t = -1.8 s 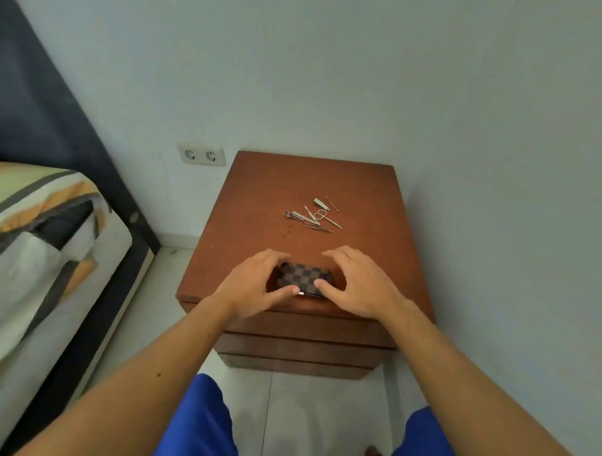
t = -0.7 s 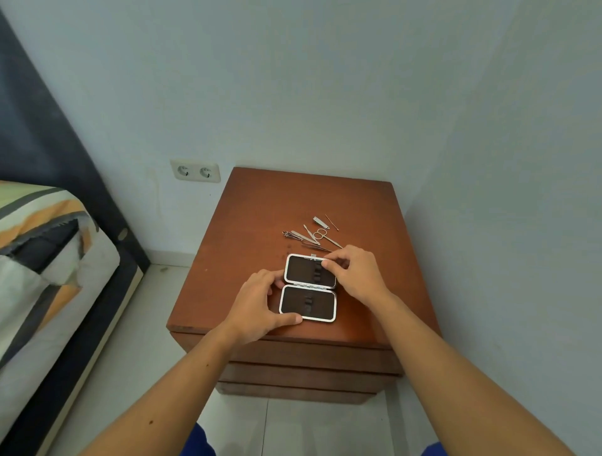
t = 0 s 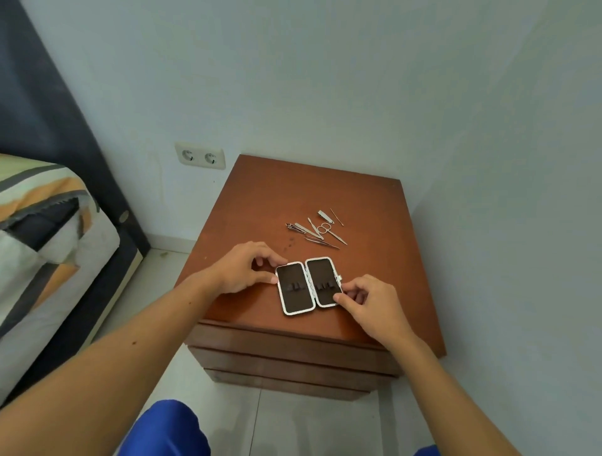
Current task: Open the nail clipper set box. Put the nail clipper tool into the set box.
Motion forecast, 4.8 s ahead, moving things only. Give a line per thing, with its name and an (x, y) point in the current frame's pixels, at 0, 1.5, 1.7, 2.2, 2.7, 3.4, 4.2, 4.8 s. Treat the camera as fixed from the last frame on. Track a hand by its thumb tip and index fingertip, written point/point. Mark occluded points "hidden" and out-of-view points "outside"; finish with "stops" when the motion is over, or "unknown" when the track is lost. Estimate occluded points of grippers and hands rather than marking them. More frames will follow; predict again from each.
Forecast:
metal cuticle pusher: (322, 243) (337, 248) (333, 249) (321, 260) (298, 260) (292, 283) (292, 288) (292, 290)
right hand: (335, 297)/(340, 293) (335, 255)/(332, 252) (332, 252)/(329, 252) (319, 264)/(321, 241) (296, 263)/(297, 242) (286, 300)/(294, 260) (286, 297)/(295, 269) (292, 231)/(293, 229)

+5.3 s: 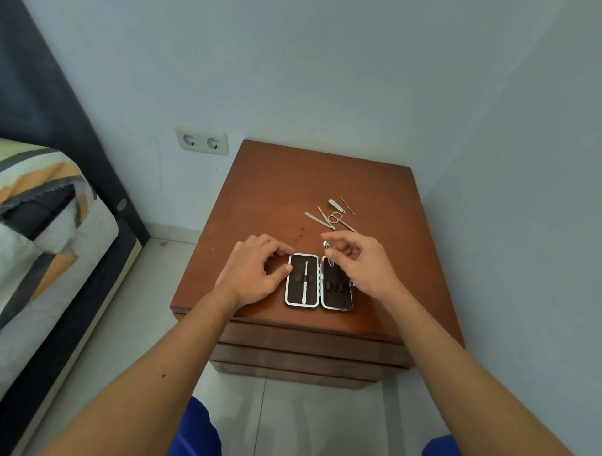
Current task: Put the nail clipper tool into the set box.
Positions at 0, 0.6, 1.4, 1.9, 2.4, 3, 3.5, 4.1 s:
silver nail clipper: (328, 253) (329, 284) (328, 291) stops
silver slanted nail clipper: (337, 206) (337, 206) (336, 205) (335, 202) (338, 255) (341, 277) (343, 288) (343, 293)
right hand: (327, 253)/(322, 237) (328, 286)/(328, 267) (337, 210)/(338, 206) (332, 203)/(332, 204) (337, 253)/(332, 243) (339, 279)/(336, 266) (336, 304)/(337, 274) (337, 305)/(336, 277)

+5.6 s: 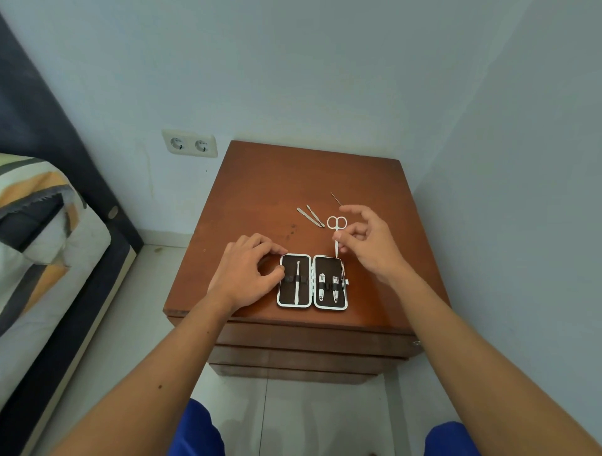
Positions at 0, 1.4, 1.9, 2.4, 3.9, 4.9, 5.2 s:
small manicure scissors: (337, 232) (329, 279) stops
slim metal cuticle trimmer: (315, 215) (315, 215) (315, 215) (313, 211) (303, 250) (285, 270) (285, 276)
right hand: (336, 237)/(340, 213) (326, 301)/(327, 265) (330, 230)/(328, 227) (312, 215)/(315, 215) (302, 246)/(296, 231) (285, 271)/(283, 247) (281, 288)/(284, 251)

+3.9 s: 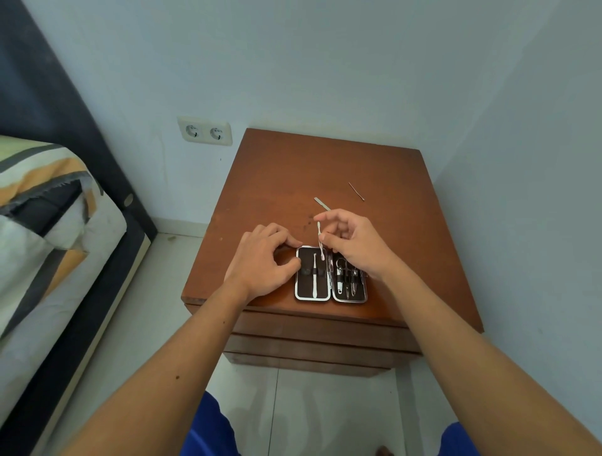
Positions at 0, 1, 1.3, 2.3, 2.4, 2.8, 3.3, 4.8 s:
slim metal cuticle trimmer: (321, 241) (303, 260) (302, 266) (301, 276) stops
flat metal tweezers: (323, 205) (323, 205) (323, 205) (323, 204) (323, 205) (328, 213) (331, 241) (322, 277)
right hand: (320, 237)/(315, 221) (302, 262)/(301, 238) (298, 279)/(301, 242) (329, 205)/(330, 204) (329, 208)/(329, 211) (337, 217)/(334, 212) (335, 242)/(322, 219) (321, 290)/(321, 269)

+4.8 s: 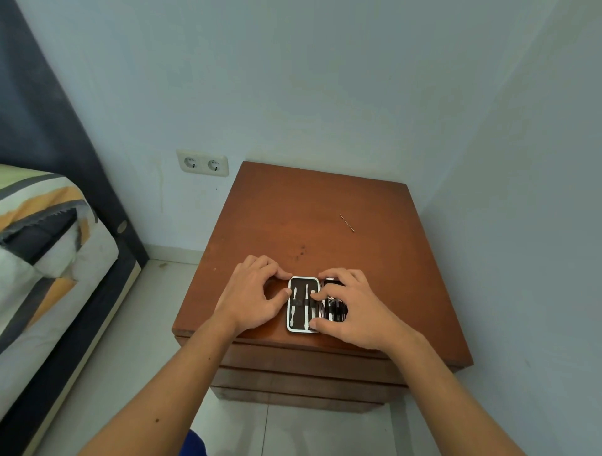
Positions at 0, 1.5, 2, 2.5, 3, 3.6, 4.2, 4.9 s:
thin metal ear pick: (347, 223) hidden (314, 262) (303, 274) (301, 286) (301, 294) (301, 304) (302, 305)
left hand: (290, 288)/(290, 278) (290, 288)/(289, 279) (290, 288)/(290, 279) (291, 288)/(290, 278) (290, 288)/(289, 278) (293, 333)/(291, 273) stops
right hand: (313, 322)/(313, 300) (348, 246)/(342, 247) (311, 268)/(312, 247) (301, 282)/(301, 263) (298, 293)/(299, 269) (298, 304)/(300, 272) (299, 316)/(302, 285) (306, 318)/(308, 279)

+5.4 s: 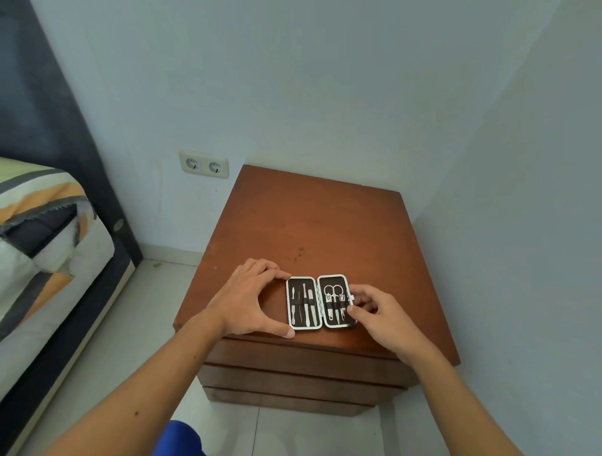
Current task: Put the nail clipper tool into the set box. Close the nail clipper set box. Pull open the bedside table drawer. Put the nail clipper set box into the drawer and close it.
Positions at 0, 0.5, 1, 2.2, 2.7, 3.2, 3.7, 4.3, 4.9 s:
checkered manicure set case: (321, 302) (320, 287) (313, 302) stops
wooden bedside table drawer: (307, 358) (307, 358) (307, 358) (307, 358) (307, 358) (313, 374) (309, 453) outside outside
left hand: (295, 331)/(292, 274) (298, 329)/(292, 274) (301, 303)/(295, 271) (309, 304)/(305, 285) (227, 339)/(182, 288) (212, 360)/(179, 331) (187, 447)/(154, 409) outside (268, 327)/(257, 291)
right hand: (348, 310)/(342, 292) (337, 275)/(325, 266) (327, 318)/(320, 288) (320, 309)/(324, 289) (400, 348)/(467, 327) (409, 386)/(446, 368) outside/(469, 439) outside (358, 404)/(395, 343)

